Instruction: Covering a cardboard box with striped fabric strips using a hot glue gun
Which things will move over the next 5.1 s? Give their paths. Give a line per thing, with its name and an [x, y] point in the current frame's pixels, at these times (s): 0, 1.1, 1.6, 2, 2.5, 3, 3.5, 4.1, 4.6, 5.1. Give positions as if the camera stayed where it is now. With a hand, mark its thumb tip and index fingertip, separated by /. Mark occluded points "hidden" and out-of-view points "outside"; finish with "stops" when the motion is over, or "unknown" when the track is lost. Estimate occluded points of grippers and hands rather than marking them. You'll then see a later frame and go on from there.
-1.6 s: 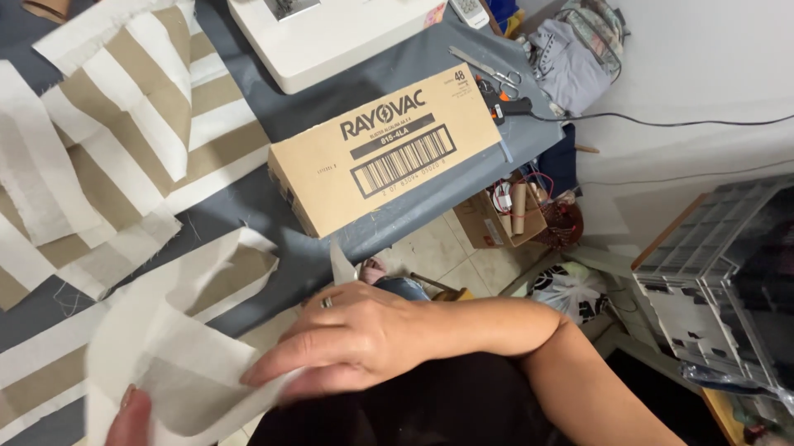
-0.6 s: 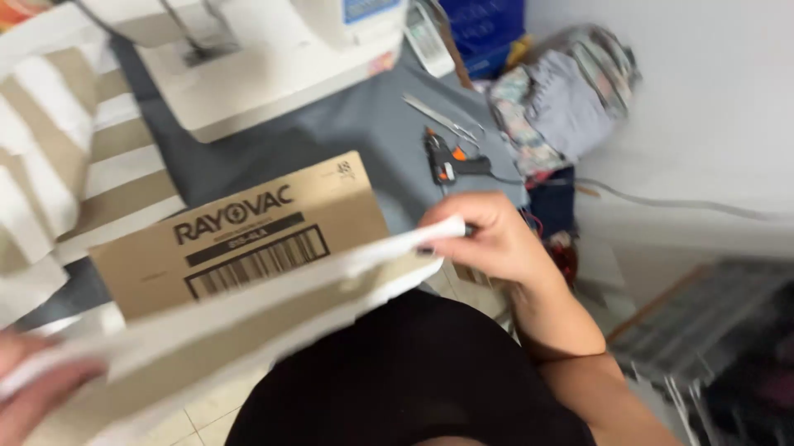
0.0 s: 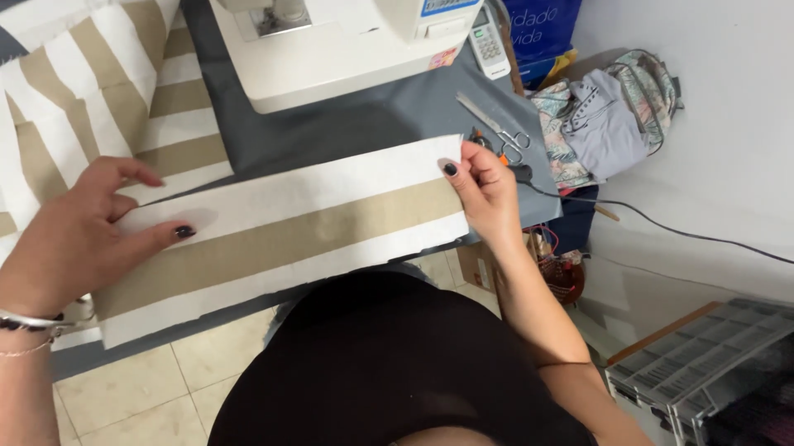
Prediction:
Rayovac cardboard box: [304, 215] [304, 215] [304, 215] [304, 215] [319, 216] [377, 240] stops
white and tan striped fabric strip: [292, 235] [281, 225] [251, 250] [225, 269] [193, 295] stops
black and orange hot glue gun: [511, 168] [511, 168] [511, 168] [487, 161] [575, 183] [573, 213] [563, 206] [560, 209] stops
left hand: [185, 230]/[149, 188] [175, 209]/[178, 198] unknown
right hand: [448, 165]/[445, 148] [439, 160]/[433, 142] [524, 181]/[511, 144] [514, 188]/[501, 150] [560, 203]/[561, 198] [571, 230]/[545, 231] [556, 218]/[550, 238] [552, 222]/[541, 232] [557, 223]/[547, 235] [550, 225]/[542, 237]

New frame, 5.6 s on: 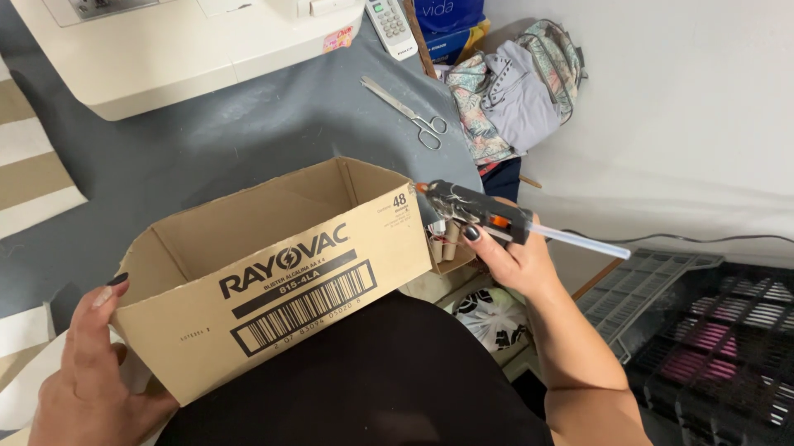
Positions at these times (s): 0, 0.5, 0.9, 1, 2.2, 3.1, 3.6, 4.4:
Rayovac cardboard box: [275, 275] [277, 276] [276, 276] [276, 274] [271, 276] [270, 273] [274, 269] [327, 219]
black and orange hot glue gun: [480, 213] [485, 219] [491, 233] [487, 226] [486, 252] [491, 276] [497, 279] [504, 232]
left hand: [188, 379]/[114, 293] [189, 375]/[108, 300] [183, 368]/[106, 299] [188, 375]/[110, 297] [188, 378]/[106, 298] [194, 380]/[103, 292] [198, 382]/[114, 285] [272, 327]/[170, 262]
right hand: [468, 228]/[466, 239] [475, 234]/[483, 241] [484, 254]/[484, 251] [480, 244]/[482, 248] [480, 273]/[473, 274] [484, 293]/[489, 299] [490, 297]/[479, 296] [494, 247]/[480, 252]

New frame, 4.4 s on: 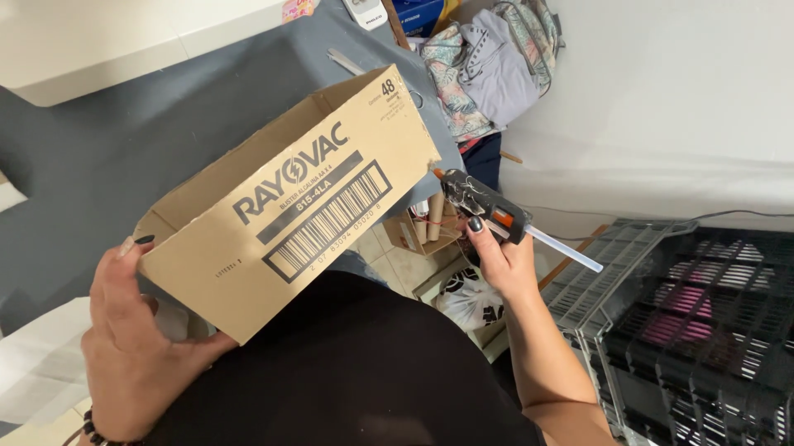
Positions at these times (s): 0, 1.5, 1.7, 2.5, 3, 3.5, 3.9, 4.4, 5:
black and orange hot glue gun: [484, 204] [446, 245] [432, 257] [394, 293] [368, 315] [359, 327] [362, 324] [344, 311] [328, 278]
left hand: [246, 318]/[122, 254] [254, 312]/[139, 252] [253, 311]/[145, 250] [272, 309]/[161, 240] [268, 307]/[172, 232] [283, 300]/[186, 224] [286, 302]/[188, 225] [281, 290]/[202, 222] [279, 297]/[220, 227]
right hand: [474, 221]/[460, 227] [435, 263]/[430, 266] [422, 279]/[421, 282] [384, 317]/[404, 301] [359, 343]/[388, 318] [348, 354]/[374, 331] [351, 353]/[363, 318] [332, 337]/[347, 310] [314, 306]/[336, 277]

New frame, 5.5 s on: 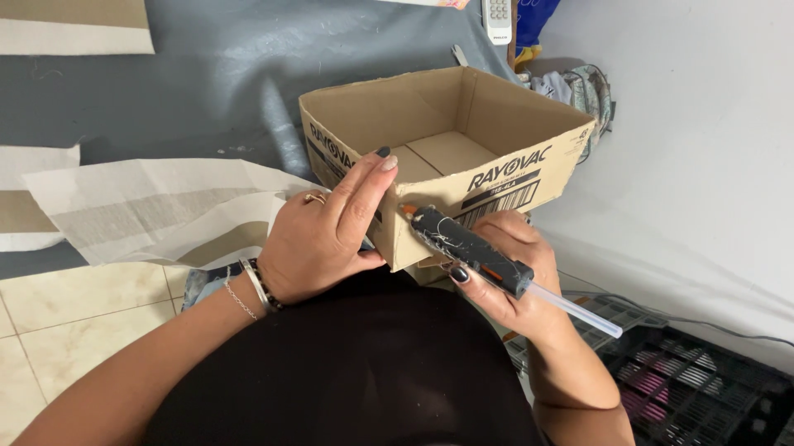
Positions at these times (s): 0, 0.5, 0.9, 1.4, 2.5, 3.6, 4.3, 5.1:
Rayovac cardboard box: [447, 155] [448, 158] [450, 160] [452, 158] [449, 165] [448, 164] [449, 162] [366, 196]
black and orange hot glue gun: [470, 250] [491, 233] [521, 220] [530, 216] [538, 210] [608, 171] [563, 191] [461, 125]
left hand: [378, 239]/[387, 165] [372, 253]/[381, 166] [376, 246]/[375, 164] [383, 242]/[372, 166] [378, 242]/[361, 164] [375, 238]/[352, 160] [380, 239]/[354, 158] [212, 245]/[143, 71]
right hand: [461, 268]/[465, 255] [479, 252]/[480, 234] [506, 238]/[508, 230] [521, 232]/[505, 228] [536, 224]/[528, 219] [604, 179]/[598, 166] [574, 202]/[564, 195] [486, 168]/[481, 125]

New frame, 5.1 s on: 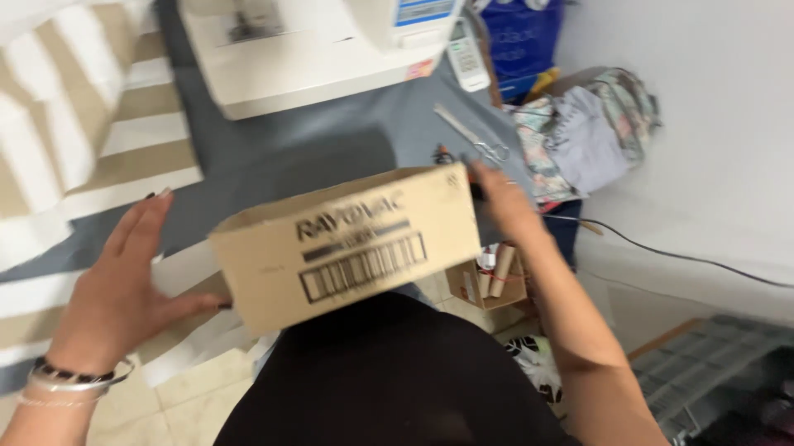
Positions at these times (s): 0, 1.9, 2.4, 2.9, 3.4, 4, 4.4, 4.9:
white and tan striped fabric strip: [186, 316] [273, 271] [291, 275] [286, 259] [295, 254] [308, 247] stops
black and orange hot glue gun: [457, 167] hidden [439, 151] stops
left hand: [222, 306]/[168, 194] [147, 233]/[117, 266] [184, 242]/[147, 272] [186, 218]/[146, 244] [187, 218]/[147, 241] [193, 221]/[132, 237] [184, 217]/[176, 210] [181, 204]/[203, 200]
right hand: [489, 200]/[472, 163] [494, 157]/[509, 175] [476, 178]/[494, 195] [464, 163]/[484, 176] [460, 164]/[482, 176] [459, 162]/[478, 178] [457, 162]/[474, 177] [455, 163]/[456, 172]

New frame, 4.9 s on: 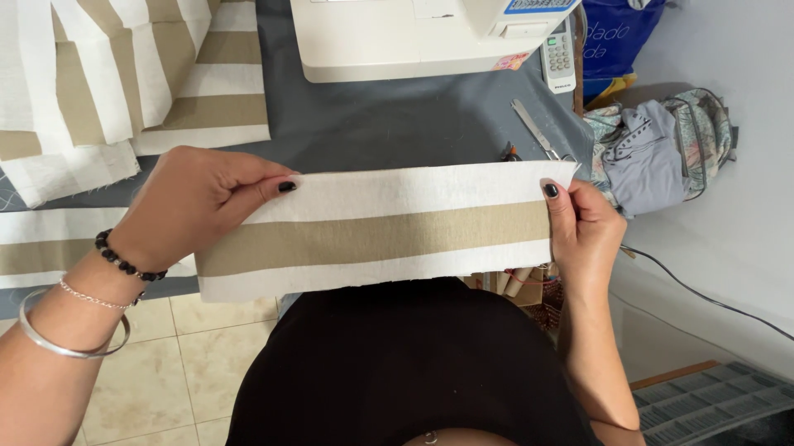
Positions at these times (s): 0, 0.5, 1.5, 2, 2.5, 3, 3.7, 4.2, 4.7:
Rayovac cardboard box: hidden hidden hidden hidden [324, 180] [442, 178] [391, 181] hidden hidden
white and tan striped fabric strip: [378, 232] [391, 228] [415, 205] [414, 204] [406, 238] [408, 254] [391, 243] [377, 227] [362, 209]
left hand: [283, 184]/[300, 181] [283, 183]/[288, 159] [527, 249]/[549, 184] [484, 245]/[477, 159] [419, 189]/[422, 196] [425, 196]/[412, 202] [335, 202]/[316, 225] [322, 190]/[319, 186] [359, 278]/[362, 228]
right hand: [553, 185]/[547, 191] [553, 181]/[545, 190] [593, 193]/[591, 152] [488, 240]/[524, 152] [459, 182]/[459, 178] [454, 191]/[469, 195] [473, 172]/[512, 188] [381, 291]/[349, 223] [371, 269]/[361, 224]

